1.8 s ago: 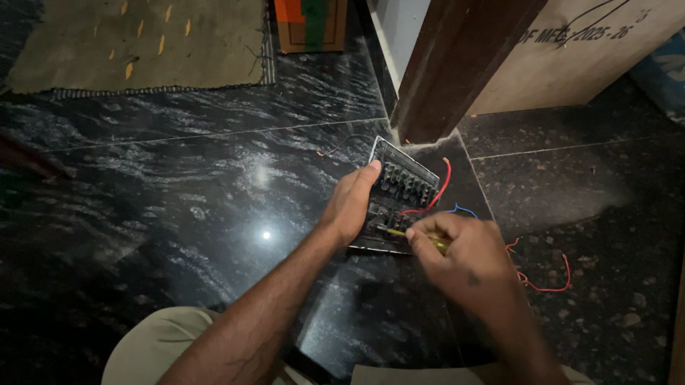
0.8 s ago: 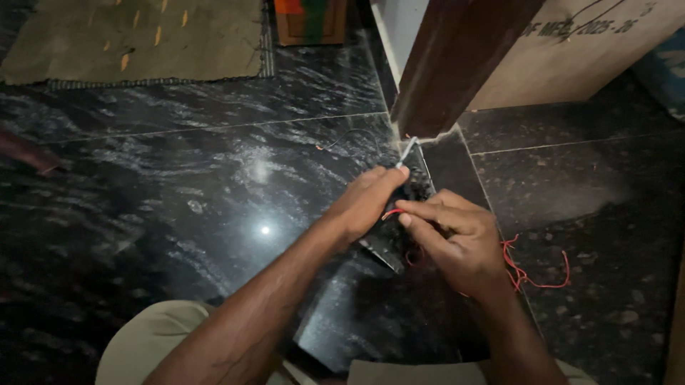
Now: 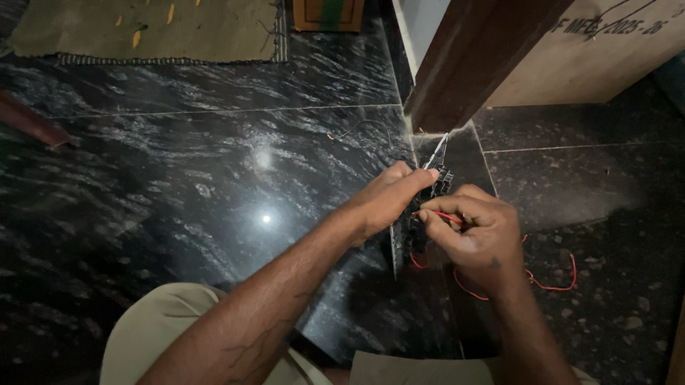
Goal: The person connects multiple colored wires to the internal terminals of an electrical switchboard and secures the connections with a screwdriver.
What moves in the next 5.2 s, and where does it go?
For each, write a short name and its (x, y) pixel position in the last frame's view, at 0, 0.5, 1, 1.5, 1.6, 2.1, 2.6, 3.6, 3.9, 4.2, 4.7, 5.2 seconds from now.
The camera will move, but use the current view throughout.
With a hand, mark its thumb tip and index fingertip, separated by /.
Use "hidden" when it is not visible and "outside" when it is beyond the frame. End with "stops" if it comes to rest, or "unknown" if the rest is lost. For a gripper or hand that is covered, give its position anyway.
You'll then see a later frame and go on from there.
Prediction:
black switchboard panel with white rim: (420, 205) (417, 206) (419, 207) (420, 211) (420, 211) (421, 220) (418, 246) (418, 246) (418, 246) (413, 220) (438, 202) (450, 197)
yellow screwdriver: (458, 222) (460, 225) (447, 231) (443, 230) (453, 224) (477, 214) (457, 225) (463, 220) (473, 218) (480, 223) (514, 215) (483, 227)
red wire: (449, 217) (445, 218) (434, 223) (426, 226) (438, 222) (438, 196) (426, 201) (429, 193) (434, 186) (454, 194) (457, 222) (468, 213)
left hand: (433, 171)/(420, 189) (436, 175)/(422, 190) (435, 176)/(423, 195) (437, 178)/(427, 193) (441, 177)/(428, 196) (409, 181)/(402, 174) (418, 193)/(422, 205) (414, 190)/(412, 199) (419, 184)/(420, 184) (388, 181)/(389, 214) (432, 197)/(442, 176) (428, 208)/(447, 168)
right hand: (426, 217)/(426, 205) (424, 219)/(425, 208) (420, 225)/(421, 212) (423, 236)/(420, 220) (423, 230)/(419, 220) (442, 195)/(434, 195) (433, 200)/(419, 199) (431, 200)/(426, 200) (438, 196)/(430, 190) (457, 194)/(452, 183) (476, 189)/(471, 181) (447, 196)/(454, 190)

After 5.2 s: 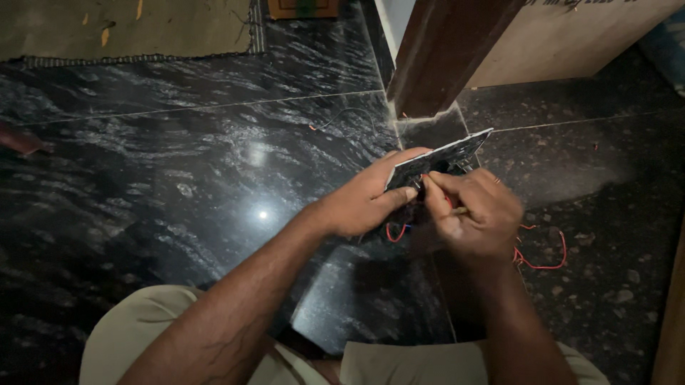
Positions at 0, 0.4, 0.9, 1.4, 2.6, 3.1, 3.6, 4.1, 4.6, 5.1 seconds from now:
black switchboard panel with white rim: (426, 182) (417, 184) (406, 187) (395, 173) (392, 175) (395, 176) (409, 181) (412, 180) (417, 205) (407, 217)
yellow screwdriver: (462, 211) (451, 215) (461, 200) (496, 179) (429, 202) (434, 203) (477, 187) (454, 191) (473, 189) (473, 198)
red wire: (446, 197) (421, 185) (417, 180) (438, 178) (436, 165) (444, 162) (453, 163) (422, 165) (422, 184) (437, 218)
left hand: (409, 194)/(426, 152) (410, 195)/(432, 153) (393, 199)/(424, 153) (376, 186)/(396, 124) (378, 142)/(396, 121) (382, 151)/(392, 122) (398, 168)/(416, 143) (413, 165)/(406, 156) (409, 191)/(414, 175) (386, 159)/(410, 185)
right hand: (426, 180)/(432, 174) (421, 186)/(429, 180) (424, 180)/(425, 174) (502, 175)/(523, 138) (413, 198)/(420, 184) (424, 206)/(429, 187) (441, 173)/(432, 179) (424, 173)/(416, 161) (433, 181)/(429, 180) (440, 170)/(432, 172)

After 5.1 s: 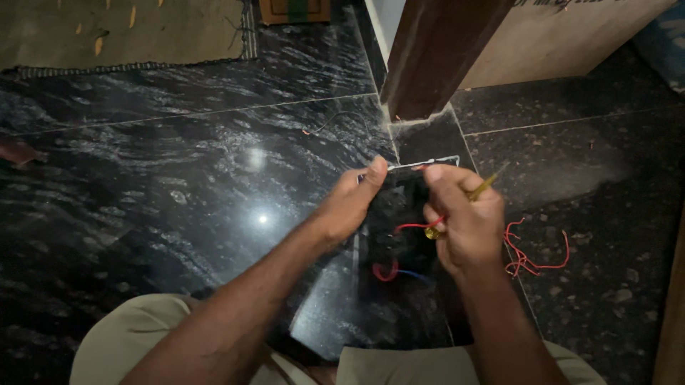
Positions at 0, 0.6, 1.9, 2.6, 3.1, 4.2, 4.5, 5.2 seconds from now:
black switchboard panel with white rim: (402, 219) (386, 231) (387, 252) (387, 257) (393, 250) (386, 250) (386, 252) (387, 237)
yellow screwdriver: (469, 199) (457, 204) (456, 199) (449, 196) (440, 195) (442, 183) (431, 187) (448, 185)
red wire: (433, 219) (440, 215) (429, 247) (428, 247) (421, 246) (423, 240) (413, 241) (417, 231)
left hand: (382, 161)/(407, 187) (400, 162)/(435, 189) (411, 176)/(441, 209) (396, 166)/(426, 202) (399, 158)/(408, 182) (407, 160)/(418, 209) (403, 159)/(410, 206) (394, 148)/(405, 198)
right hand: (436, 171)/(428, 174) (417, 204)/(418, 195) (421, 212)/(420, 214) (415, 216)/(415, 214) (410, 211)/(411, 214) (413, 203)/(420, 207) (406, 200)/(413, 209) (409, 191)/(404, 192)

